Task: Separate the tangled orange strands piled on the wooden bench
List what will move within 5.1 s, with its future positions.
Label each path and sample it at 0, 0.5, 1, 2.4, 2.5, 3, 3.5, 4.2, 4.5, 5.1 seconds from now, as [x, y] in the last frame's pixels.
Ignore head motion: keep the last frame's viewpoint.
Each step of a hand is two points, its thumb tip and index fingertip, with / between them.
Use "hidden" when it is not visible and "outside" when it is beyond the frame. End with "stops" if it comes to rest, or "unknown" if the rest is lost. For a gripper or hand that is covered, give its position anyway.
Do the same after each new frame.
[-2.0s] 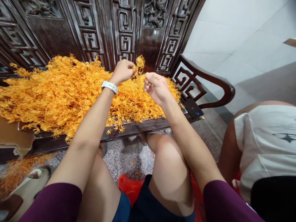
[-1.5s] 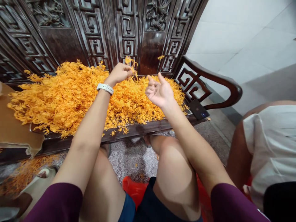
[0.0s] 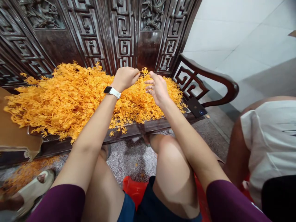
orange plastic sprig: [143, 73] [146, 75] [125, 69] [121, 57] [118, 52] [169, 51] hidden hidden hidden hidden
orange plastic sprig: hidden hidden hidden hidden hidden hidden hidden [129, 77] [125, 48] [128, 44]
left hand: [138, 76]/[136, 79] [145, 69]/[148, 75] [132, 61]/[128, 68] [117, 30]/[123, 42] [111, 13]/[118, 26] [164, 20]/[174, 23] [162, 89]/[171, 82] [132, 80]/[129, 79] [133, 37]/[126, 40] [138, 34]/[133, 35]
right hand: [148, 69]/[150, 75] [144, 76]/[147, 81] [130, 114]/[129, 117] [151, 74]/[143, 82] [149, 81]/[145, 85] unknown

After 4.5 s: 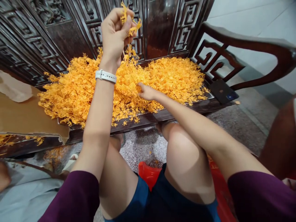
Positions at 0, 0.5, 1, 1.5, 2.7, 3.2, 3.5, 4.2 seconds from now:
orange plastic sprig: [131, 28] [134, 21] [150, 64] [152, 67] [186, 48] [159, 57] [176, 47] [176, 37]
left hand: [138, 11]/[131, 18] [144, 3]/[139, 8] [151, 69]/[148, 52] unknown
right hand: [137, 96]/[135, 87] [136, 84]/[135, 84] [140, 60]/[141, 67] [153, 52]/[156, 67] [191, 20]/[173, 40] [189, 25]/[168, 48] [177, 28]/[161, 52] [142, 68]/[144, 70]

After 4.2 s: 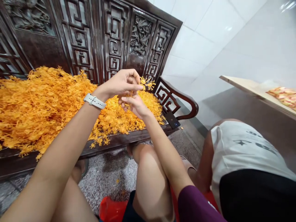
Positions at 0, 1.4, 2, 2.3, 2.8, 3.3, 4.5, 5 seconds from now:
orange plastic sprig: [145, 83] [141, 92] [126, 78] [135, 92] [134, 94] [109, 86] [120, 81] [125, 77]
left hand: [144, 88]/[139, 84] [140, 87]/[136, 87] [129, 75]/[130, 76] [133, 99]/[139, 86] [129, 93]/[126, 92] [112, 78]/[111, 85] [122, 73]/[120, 77] [129, 75]/[126, 76]
right hand: [121, 95]/[122, 96] [146, 79]/[140, 89] [144, 87]/[136, 91] [143, 83]/[138, 90] [135, 84]/[137, 93] [131, 93]/[132, 98] [143, 82]/[138, 91] [140, 88]/[139, 90]

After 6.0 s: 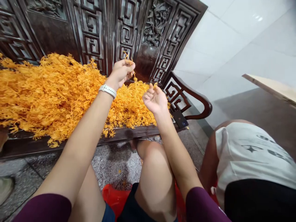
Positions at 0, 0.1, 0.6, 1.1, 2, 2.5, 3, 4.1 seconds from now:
orange plastic sprig: [131, 67] [131, 67] [130, 63] [151, 76] [125, 62] [138, 72] [146, 84] [123, 70]
left hand: [134, 67]/[132, 65] [134, 68]/[133, 65] [135, 59]/[132, 57] [145, 73]/[142, 77] [130, 64]/[124, 69] [130, 73]/[131, 76] [138, 98]/[139, 98] [122, 71]/[120, 74]
right hand: [150, 82]/[149, 87] [150, 84]/[150, 88] [153, 86]/[150, 85] [146, 82]/[148, 86] [121, 134]/[122, 134] [147, 89]/[145, 90] [152, 84]/[148, 90] [129, 95]/[123, 101]

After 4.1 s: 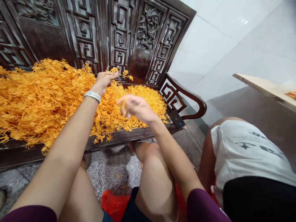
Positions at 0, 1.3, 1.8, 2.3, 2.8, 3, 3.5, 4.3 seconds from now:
orange plastic sprig: [118, 73] [130, 92] [135, 91] [168, 93] [156, 88] [157, 89] [155, 95] hidden
orange plastic sprig: hidden hidden hidden [109, 85] [147, 80] [149, 80] [150, 82] [146, 65]
left hand: [118, 74]/[116, 77] [136, 98]/[121, 96] [135, 93]/[123, 94] [112, 83]/[102, 87] [157, 91]/[148, 89] [156, 90]/[150, 89] [154, 98]/[145, 91] [154, 82]/[142, 75]
right hand: [123, 98]/[118, 104] [133, 90]/[140, 100] [141, 82]/[141, 95] [177, 74]/[169, 94] [168, 78]/[157, 90] [168, 79]/[159, 92] [165, 77]/[159, 93] [152, 83]/[156, 87]

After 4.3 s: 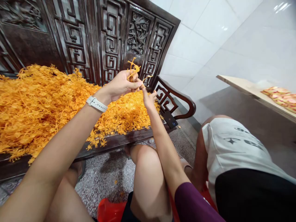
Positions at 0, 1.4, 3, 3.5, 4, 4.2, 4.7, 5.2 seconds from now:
orange plastic sprig: [135, 70] [138, 85] [132, 69] [144, 94] [136, 94] [135, 95] [123, 83] [128, 92]
left hand: [144, 86]/[132, 80] [142, 78]/[127, 82] [134, 63]/[133, 76] [144, 94]/[138, 98] [135, 90]/[138, 93] [130, 86]/[133, 90] [122, 76]/[121, 81] [128, 86]/[127, 88]
right hand: [143, 86]/[148, 90] [133, 94]/[132, 98] [126, 95]/[128, 96] [147, 89]/[149, 91] [133, 101]/[137, 103] [127, 123]/[130, 127] [148, 87]/[146, 89] [124, 106]/[127, 110]

